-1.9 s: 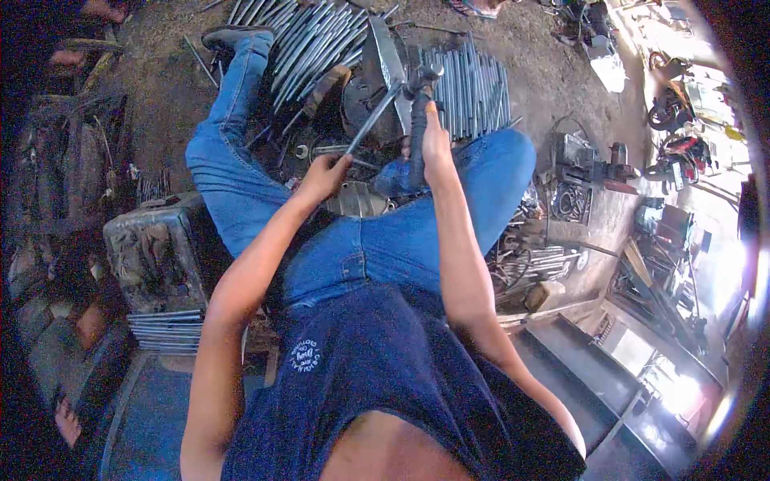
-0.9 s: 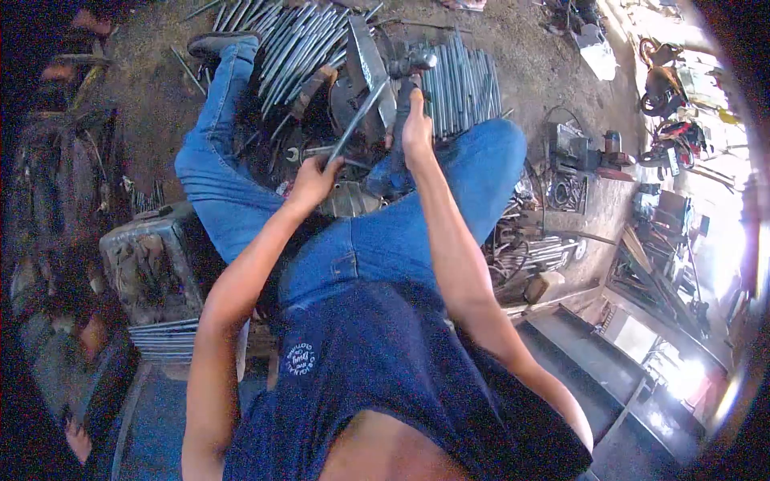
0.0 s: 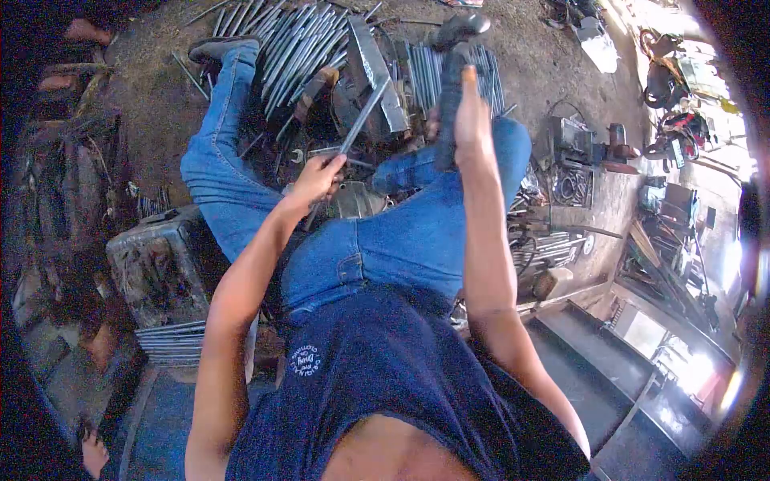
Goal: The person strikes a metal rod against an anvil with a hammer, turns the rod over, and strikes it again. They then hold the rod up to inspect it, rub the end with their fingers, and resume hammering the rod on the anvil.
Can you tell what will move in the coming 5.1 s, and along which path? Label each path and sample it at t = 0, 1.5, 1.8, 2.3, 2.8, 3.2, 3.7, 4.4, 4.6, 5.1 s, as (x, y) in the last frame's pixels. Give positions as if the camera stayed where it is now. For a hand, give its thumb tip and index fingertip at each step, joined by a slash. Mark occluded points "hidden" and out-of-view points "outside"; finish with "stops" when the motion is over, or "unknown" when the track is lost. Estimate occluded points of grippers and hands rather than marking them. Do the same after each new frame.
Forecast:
hammer with black wrapped handle: (452, 87) (525, 53) (399, 99) (403, 121) (524, 55) (409, 121) (420, 114) (403, 106) (406, 129) (504, 57)
right hand: (468, 72)/(443, 103) (549, 49)/(493, 56) (410, 81)/(390, 111) (411, 109)/(398, 137) (558, 48)/(500, 54) (423, 101)/(401, 127) (434, 95)/(410, 122) (414, 92)/(394, 121) (415, 113)/(398, 141) (544, 40)/(491, 56)

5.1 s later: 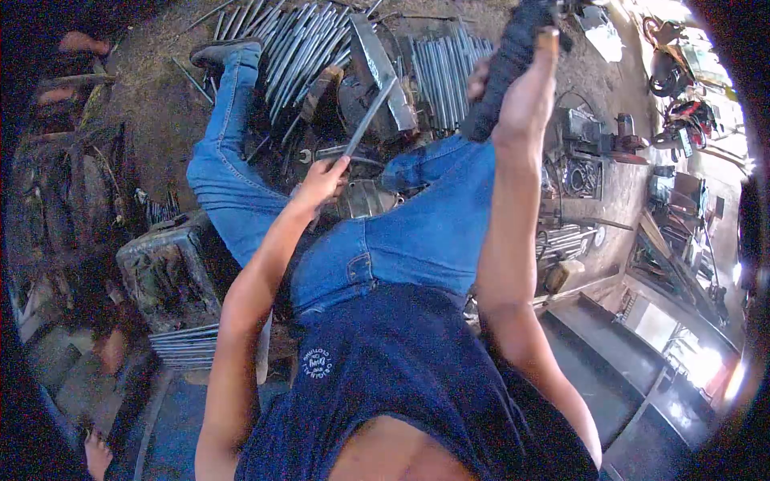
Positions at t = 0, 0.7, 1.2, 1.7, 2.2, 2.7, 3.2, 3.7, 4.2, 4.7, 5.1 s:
hammer with black wrapped handle: (511, 54) (412, 120) (503, 69) (419, 123) (435, 115) (415, 99) (419, 125) (470, 52) (416, 121) (488, 59) (411, 95)
left hand: (347, 155)/(348, 172) (351, 159)/(345, 160) (348, 154)/(350, 161) (349, 154)/(343, 152) (358, 160)/(356, 163) (359, 158)/(354, 161) (349, 152)/(356, 159) (357, 154)/(355, 162) (346, 150)/(350, 152) (358, 159)/(359, 168) (358, 155)/(355, 167)
right hand: (551, 36)/(498, 53) (417, 106)/(404, 135) (536, 55)/(486, 76) (432, 105)/(410, 132) (454, 95)/(426, 121) (427, 82)/(405, 106) (429, 108)/(412, 134) (490, 42)/(460, 68) (424, 108)/(412, 136) (509, 44)/(479, 70) (420, 79)/(403, 106)

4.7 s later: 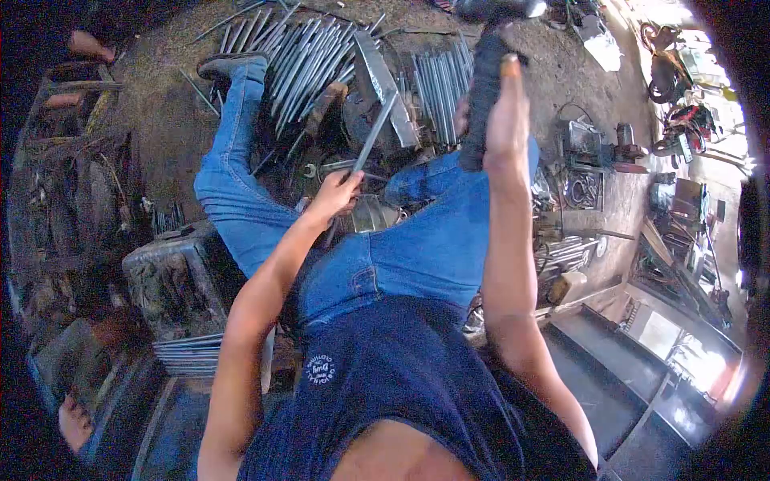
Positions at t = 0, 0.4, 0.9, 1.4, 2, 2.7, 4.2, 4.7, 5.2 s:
hammer with black wrapped handle: (486, 78) (412, 113) (417, 145) (483, 86) (417, 146) (417, 123) (425, 145) (514, 92) (444, 116)
right hand: (506, 62)/(478, 89) (421, 97)/(406, 124) (424, 131)/(413, 155) (499, 73)/(460, 94) (425, 127)/(409, 156) (431, 102)/(408, 129) (431, 126)/(415, 153) (532, 71)/(487, 87) (438, 89)/(421, 111)

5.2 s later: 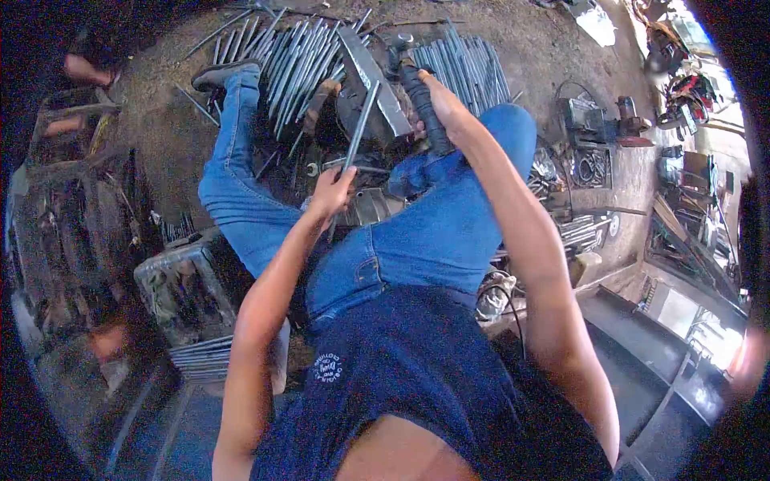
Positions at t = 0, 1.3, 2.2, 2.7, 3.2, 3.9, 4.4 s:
steel rod: (355, 144) (357, 140) (363, 66) (358, 59) (364, 71) (335, 92) (338, 76)
hammer with black wrapped handle: (419, 94) (419, 88) (462, 100) (462, 100) (462, 100) hidden hidden
left hand: (357, 168)/(355, 177) (356, 160)/(353, 169) (367, 105)/(374, 115) (368, 91)/(373, 100) (383, 110)/(379, 113) (349, 122)/(350, 126) (348, 117)/(364, 121)
right hand: (422, 73)/(407, 97) (424, 83)/(419, 81) (468, 22)/(454, 31) (488, 18)/(482, 35) (429, 21)/(447, 26) (343, 122)/(337, 92) outside

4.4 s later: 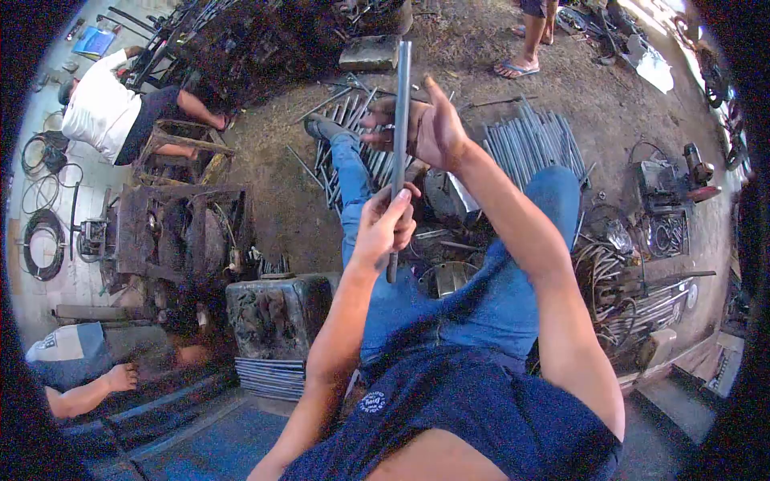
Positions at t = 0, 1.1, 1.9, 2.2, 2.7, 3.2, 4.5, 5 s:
steel rod: (398, 162) (394, 159) (393, 163) (386, 154) (365, 151) (377, 148) (363, 166) (362, 166)
left hand: (405, 192)/(418, 195) (398, 211)/(406, 203) (404, 227)/(394, 218) (396, 224)/(396, 216) (386, 224)/(382, 212) (389, 233)/(395, 224) (381, 242)/(397, 240) (380, 251)/(377, 239)
right hand: (423, 75)/(371, 103) (413, 76)/(370, 101) (417, 94)/(376, 121) (406, 90)/(362, 118) (360, 91)/(324, 112) (388, 84)/(331, 108) (339, 147)/(326, 145) (340, 154)/(333, 138)

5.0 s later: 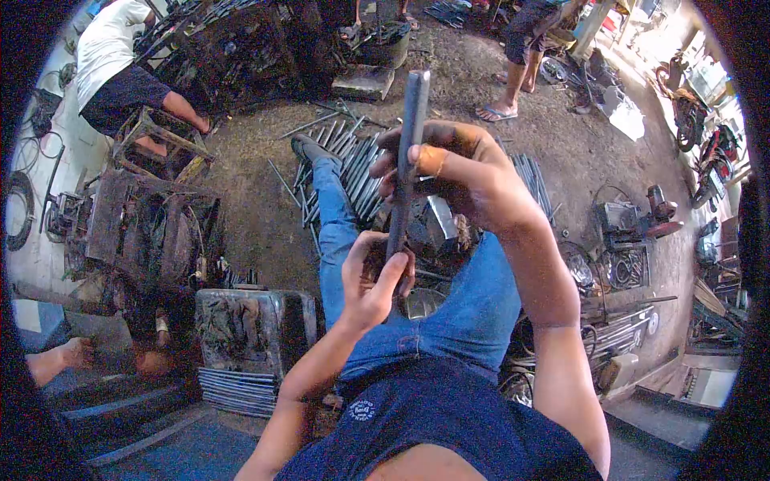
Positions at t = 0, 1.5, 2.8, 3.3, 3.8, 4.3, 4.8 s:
steel rod: (405, 174) (415, 168) (420, 176) stops
left hand: (401, 253)/(398, 242) (406, 246)/(412, 231) (406, 248)/(410, 235) (404, 248)/(404, 236) (407, 244)/(413, 233) (404, 243)/(417, 240) (401, 240)/(404, 231)
right hand: (412, 157)/(391, 146) (426, 151)/(411, 147) (428, 158)/(416, 152) (424, 155)/(414, 146) (423, 156)/(415, 149) (418, 165)/(414, 157) (427, 161)/(425, 166)

